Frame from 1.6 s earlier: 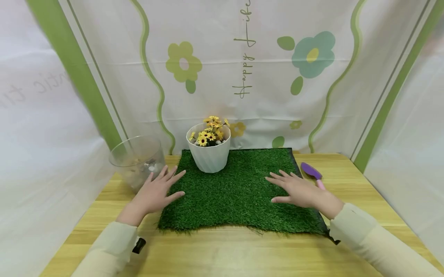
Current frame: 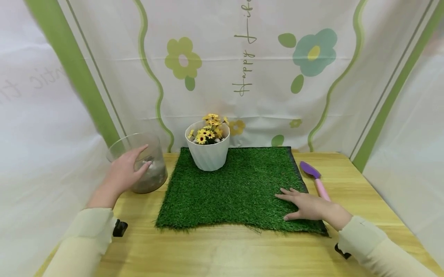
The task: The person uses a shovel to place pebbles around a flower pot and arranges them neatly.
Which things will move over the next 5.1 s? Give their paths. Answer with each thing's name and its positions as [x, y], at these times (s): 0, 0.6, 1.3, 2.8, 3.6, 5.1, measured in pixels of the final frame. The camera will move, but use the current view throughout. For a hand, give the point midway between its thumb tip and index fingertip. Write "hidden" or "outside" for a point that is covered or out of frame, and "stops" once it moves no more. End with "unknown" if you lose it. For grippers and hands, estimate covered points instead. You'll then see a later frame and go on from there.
clear plastic pot of pebbles: [139, 162] [139, 163] [143, 168] [141, 179] [130, 192] [133, 217]
left hand: [147, 154] [148, 159] [151, 170] [144, 191] [128, 210] [118, 255]

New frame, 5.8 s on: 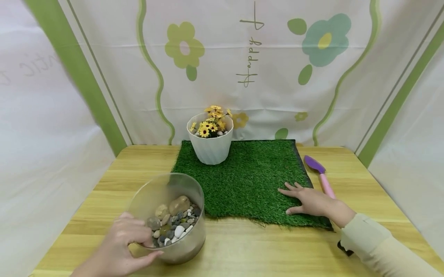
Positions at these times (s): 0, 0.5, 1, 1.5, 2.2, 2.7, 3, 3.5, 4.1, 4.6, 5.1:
clear plastic pot of pebbles: [169, 218] [200, 222] [225, 226] [244, 230] [247, 232] [247, 232] [247, 232] [246, 232] [247, 230] stops
large oblong tan pebble: [179, 205] [208, 209] [229, 214] [246, 220] [247, 222] [247, 221] [247, 221] [247, 221] [248, 220] [248, 217] [247, 215]
left hand: [154, 257] [184, 263] [205, 269] [220, 276] outside [232, 240] [220, 201] [223, 201] [224, 200] stops
right hand: [283, 203] [284, 203] [284, 203] [284, 203] [285, 204] [287, 205] [284, 203] [266, 227] [264, 222] stops

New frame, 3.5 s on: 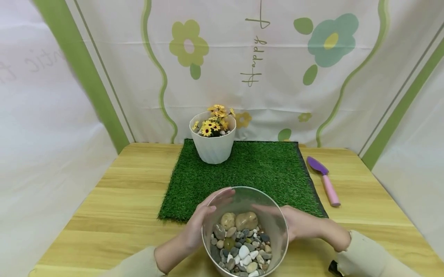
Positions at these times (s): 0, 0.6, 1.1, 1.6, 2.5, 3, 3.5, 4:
clear plastic pot of pebbles: [245, 232] [246, 230] [248, 228] [245, 227] [247, 224] [244, 221] stops
large oblong tan pebble: [246, 221] [247, 220] [247, 217] [246, 215] [247, 210] stops
left hand: [223, 200] [223, 199] [225, 198] [223, 196] [224, 192] [223, 190] stops
right hand: [265, 228] [264, 223] [265, 222] [264, 221] [264, 213] [271, 204] [318, 174] [327, 180]

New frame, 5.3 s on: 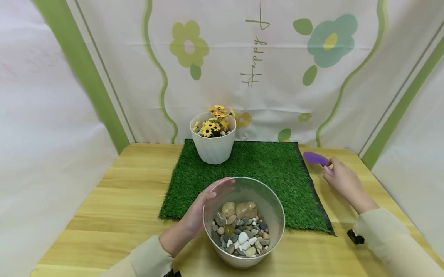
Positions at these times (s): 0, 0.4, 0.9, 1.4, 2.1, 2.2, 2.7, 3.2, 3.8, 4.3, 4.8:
purple shovel with pink handle: [327, 163] [308, 160] [303, 156] [298, 154] [281, 188] [275, 192] [259, 194] [255, 195] [262, 204] [260, 208] [260, 209]
large oblong tan pebble: [246, 210] [246, 210] [246, 210] [246, 210] [246, 210] [246, 210] [246, 210] [246, 210] [248, 219] [243, 223] [241, 223]
right hand: [327, 168] [314, 166] [309, 163] [304, 160] [287, 193] [280, 197] [275, 195] [266, 198] [274, 202] [273, 207] [271, 212]

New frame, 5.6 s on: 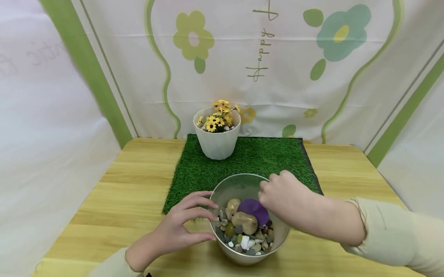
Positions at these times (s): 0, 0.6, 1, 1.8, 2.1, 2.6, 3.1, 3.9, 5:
purple shovel with pink handle: [262, 209] [264, 209] [258, 212] [260, 212] [264, 208] [263, 205] [267, 202] [277, 184] [272, 166]
large oblong tan pebble: [245, 223] [244, 221] [233, 223] [230, 216] [226, 209] [232, 194] [234, 188] [247, 167] [250, 152]
right hand: [275, 199] [277, 209] [267, 212] [267, 211] [274, 211] [270, 208] [275, 207] [287, 187] [279, 169]

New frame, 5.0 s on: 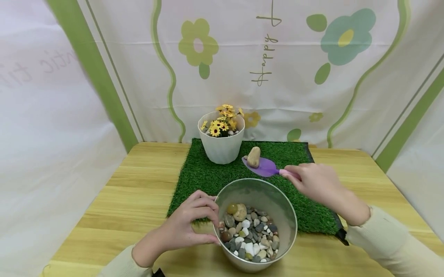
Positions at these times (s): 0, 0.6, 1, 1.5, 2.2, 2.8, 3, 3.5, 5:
purple shovel with pink handle: [276, 171] [272, 164] [266, 162] [266, 162] [272, 156] [284, 154] [287, 153] [291, 154] [281, 202]
right hand: [284, 174] [277, 167] [271, 166] [274, 166] [279, 161] [289, 155] [293, 155] [297, 156] [292, 208]

